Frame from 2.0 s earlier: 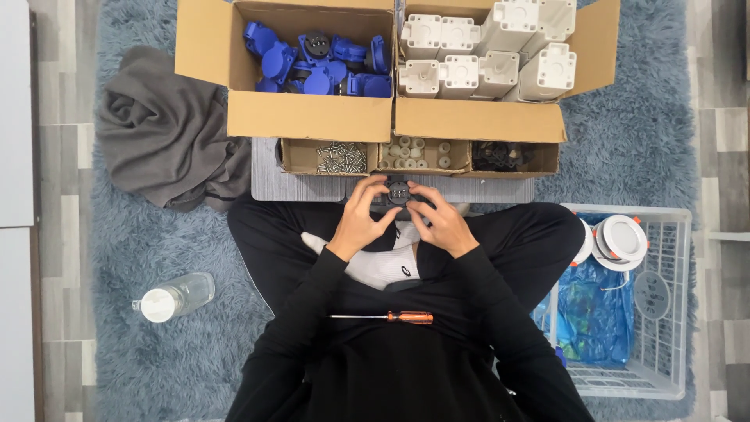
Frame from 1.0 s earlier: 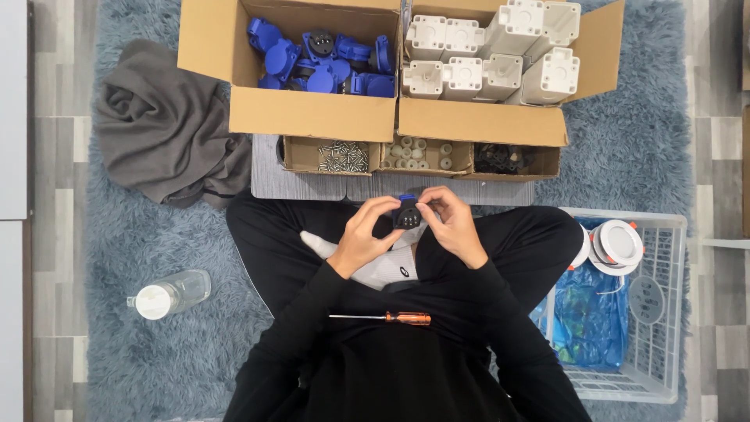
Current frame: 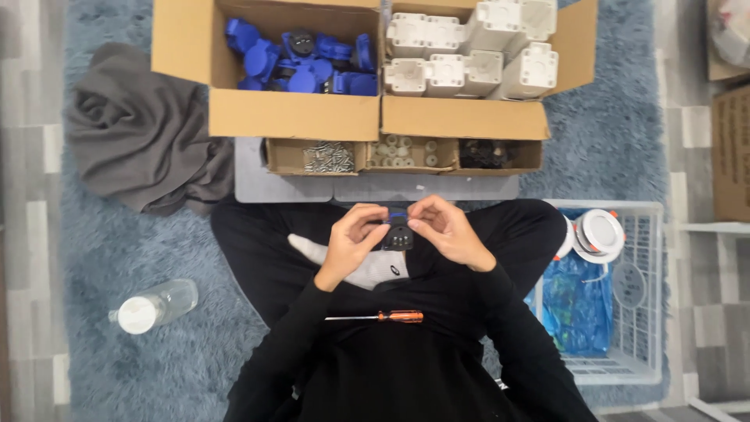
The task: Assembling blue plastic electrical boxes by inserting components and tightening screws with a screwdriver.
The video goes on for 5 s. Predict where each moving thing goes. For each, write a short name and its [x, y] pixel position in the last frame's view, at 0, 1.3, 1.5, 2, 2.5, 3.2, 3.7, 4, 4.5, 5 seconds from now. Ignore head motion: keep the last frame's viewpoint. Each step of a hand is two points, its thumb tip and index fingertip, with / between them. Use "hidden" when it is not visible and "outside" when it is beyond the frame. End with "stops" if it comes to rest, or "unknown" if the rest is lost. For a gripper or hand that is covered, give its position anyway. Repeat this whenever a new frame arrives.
blue socket cover with black insert: [397, 231] [355, 201] [361, 205] [395, 227] [398, 232] [358, 226] [353, 222] [355, 223] [352, 221] [351, 217]
white plastic box housing: [493, 25] [509, 63] [465, 145] [414, 217] [412, 227] [370, 215] [368, 217] [368, 219] [366, 216] [365, 212]
small white cable grommet: hidden hidden hidden hidden hidden hidden hidden hidden [415, 147] [398, 215]
left hand: [385, 227]/[386, 209] [361, 216]/[350, 181] [374, 222]/[358, 186] [402, 244]/[387, 214] [404, 256]/[400, 221] [371, 220]/[369, 192] [363, 210]/[367, 199] [364, 212]/[368, 202] [361, 209]/[365, 198] [359, 202]/[366, 192]
right hand: [411, 222]/[412, 213] [485, 82]/[530, 45] [453, 175]/[479, 123] [402, 241]/[406, 198] [401, 248]/[405, 208] [383, 249]/[376, 195] [389, 148]/[391, 147] [384, 139]/[392, 146] [410, 159]/[401, 145] [392, 225]/[393, 213]

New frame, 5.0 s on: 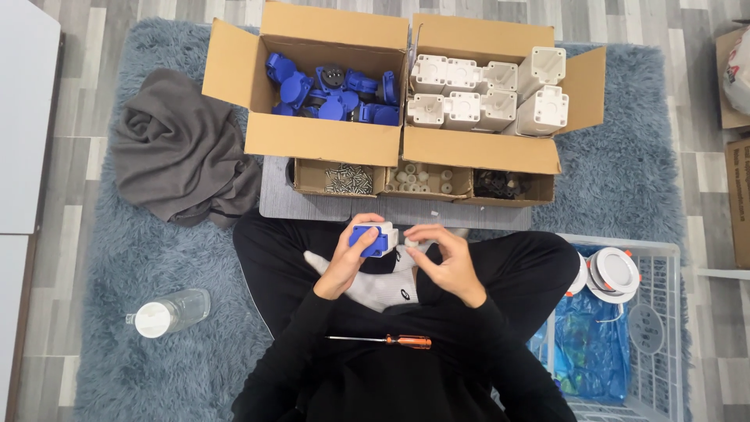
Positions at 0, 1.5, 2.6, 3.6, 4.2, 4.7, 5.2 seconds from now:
blue socket cover with black insert: [368, 240] [396, 260] [404, 270] [402, 226] [406, 212] stops
white plastic box housing: [381, 237] [394, 244] [404, 251] [402, 229] [407, 215] stops
orange-handled screwdriver: [394, 340] [394, 340] [394, 340] [398, 339] [397, 328] [477, 251] [407, 194]
left hand: [377, 227]/[383, 219] [415, 264]/[397, 233] [419, 281]/[416, 243] [414, 242]/[404, 208] [416, 231]/[402, 194] [418, 228]/[402, 191] [415, 224]/[400, 190]
right hand: [406, 251]/[408, 238] [412, 242]/[405, 238] [428, 250]/[412, 244] [427, 345]/[420, 341] [418, 329]/[410, 318] [509, 244]/[532, 221] [411, 181]/[430, 171]

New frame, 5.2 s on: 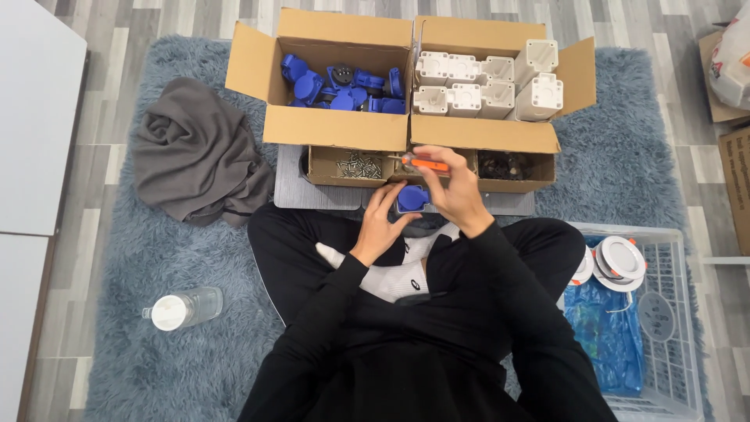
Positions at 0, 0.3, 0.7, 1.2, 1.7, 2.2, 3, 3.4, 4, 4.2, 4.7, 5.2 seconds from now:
orange-handled screwdriver: [415, 162] [412, 163] [413, 164] [449, 165] [458, 167] [484, 180] [504, 185] [505, 157] [468, 138] [461, 140] [450, 146] [446, 144]
small metal screw: hidden hidden hidden hidden [369, 153] [369, 168] [399, 199] [445, 191] [426, 179] [428, 180] stops
left hand: [421, 215]/[405, 182] [419, 214]/[402, 182] [399, 199]/[380, 172] [370, 160]/[363, 146] [365, 157]/[367, 151] [367, 173]/[368, 166] [401, 204]/[399, 199] [423, 214]/[413, 190] stops
right hand: [417, 164]/[434, 152] [414, 162]/[427, 151] [415, 161]/[426, 149] [469, 158]/[479, 151] [486, 160]/[496, 152] [523, 171]/[530, 159] [521, 173]/[557, 137] [518, 149]/[558, 108] [469, 135]/[492, 90] [462, 137]/[478, 93] [455, 145]/[456, 98] [443, 141]/[445, 95]

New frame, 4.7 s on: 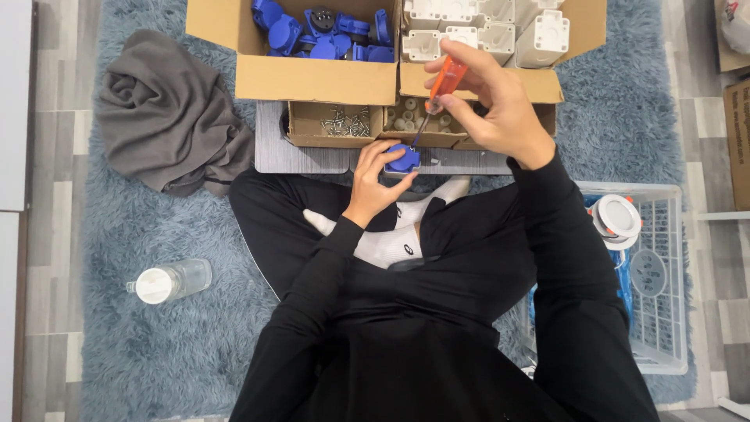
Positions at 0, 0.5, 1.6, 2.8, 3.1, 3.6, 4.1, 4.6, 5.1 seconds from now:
orange-handled screwdriver: [437, 100] [434, 98] [435, 101] [429, 102] [429, 105] [429, 105] [427, 103] [427, 109] [422, 108]
right hand: [443, 102]/[444, 45] [430, 97]/[431, 41] [431, 102]/[430, 46] [416, 100]/[415, 42] [429, 115]/[417, 50] [418, 106]/[412, 46] [410, 100]/[408, 55] [439, 119]/[412, 55] [404, 111]/[412, 57]

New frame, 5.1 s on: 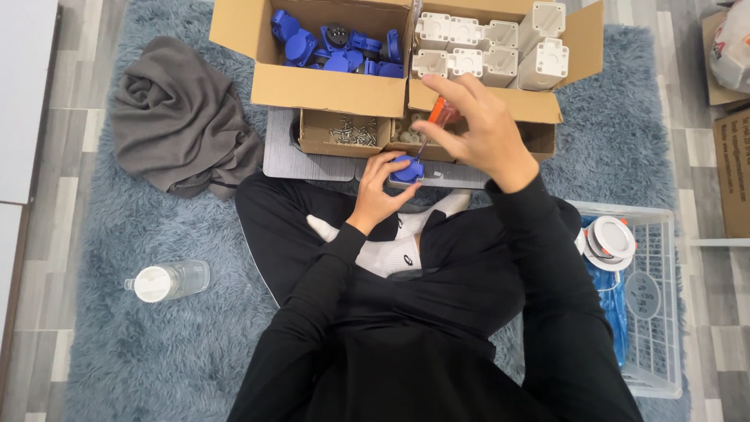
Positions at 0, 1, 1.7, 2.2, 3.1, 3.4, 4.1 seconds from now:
orange-handled screwdriver: [434, 122] [456, 126] [405, 138] [415, 141] [449, 141] [461, 145] [461, 213]
small metal screw: hidden hidden hidden hidden [357, 121] [356, 120] [367, 204]
left hand: [416, 185]/[408, 163] [415, 183]/[407, 162] [408, 186]/[407, 163] [381, 182]/[373, 163] [357, 124]/[354, 121] [358, 122]/[352, 117] [362, 205]/[367, 201]
right hand: [416, 124]/[427, 75] [461, 117]/[488, 79] [411, 142]/[426, 120] [424, 146]/[445, 128] [472, 147]/[499, 135] [484, 153]/[509, 142] [486, 217]/[507, 207]

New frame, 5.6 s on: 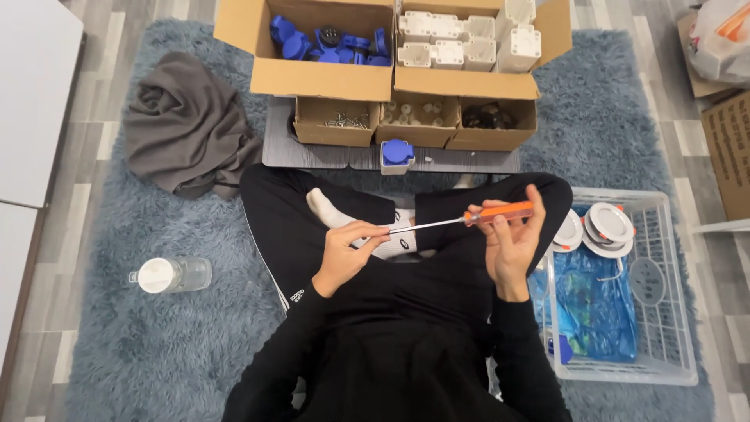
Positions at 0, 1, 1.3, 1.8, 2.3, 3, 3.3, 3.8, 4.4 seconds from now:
orange-handled screwdriver: [477, 217] [466, 121] [449, 119] [429, 116] [428, 114] [425, 116] stops
small metal screw: [387, 232] [418, 154] [408, 156] [406, 160] stops
left hand: [387, 236]/[389, 231] [405, 175]/[396, 146] [408, 172]/[398, 151] stops
right hand: [499, 216]/[534, 186] [481, 117]/[515, 78] [459, 115]/[481, 76] [433, 113]/[440, 64] [413, 108]/[421, 62] [403, 108]/[425, 66] [442, 121]/[417, 57] [409, 111]/[406, 69] [411, 113]/[416, 75]

